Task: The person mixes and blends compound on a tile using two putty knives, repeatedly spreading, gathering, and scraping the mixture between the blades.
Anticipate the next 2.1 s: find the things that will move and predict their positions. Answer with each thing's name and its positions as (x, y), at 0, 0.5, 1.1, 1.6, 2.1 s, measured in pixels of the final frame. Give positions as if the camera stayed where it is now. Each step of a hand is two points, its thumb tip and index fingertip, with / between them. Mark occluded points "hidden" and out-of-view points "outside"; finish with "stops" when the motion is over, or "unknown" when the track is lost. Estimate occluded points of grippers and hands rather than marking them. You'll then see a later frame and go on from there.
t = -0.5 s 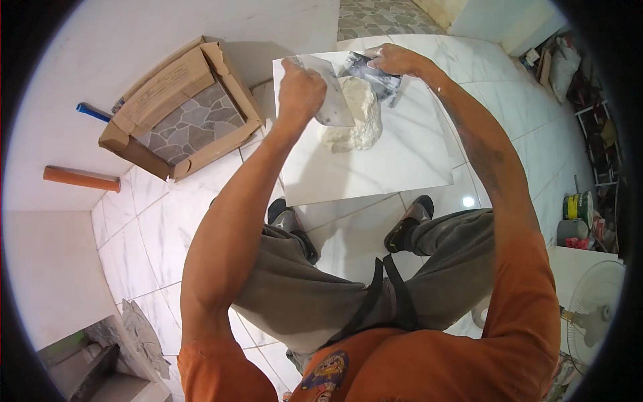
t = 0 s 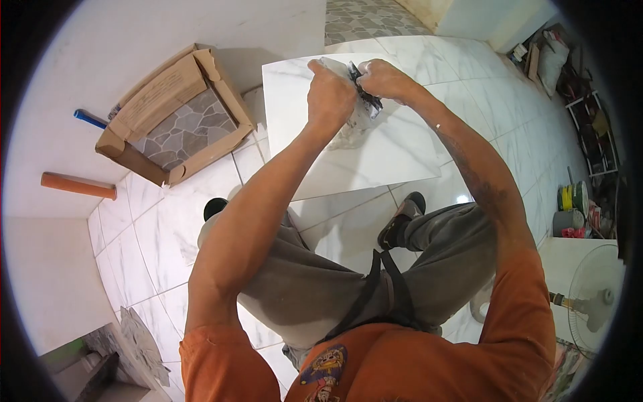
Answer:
light gray putty knife: (340, 74) (349, 68) (347, 74) (345, 87) (359, 65)
dark compound-smeared putty knife: (365, 89) (374, 90) (372, 96) (390, 77) (371, 66)
left hand: (342, 79)/(317, 70) (353, 74)/(330, 62) (344, 80)/(324, 63) (338, 72)/(318, 58) (365, 78)/(347, 63)
right hand: (367, 84)/(362, 83) (377, 81)/(376, 78) (377, 84)/(382, 83) (401, 71)/(403, 68) (375, 79)/(380, 81)

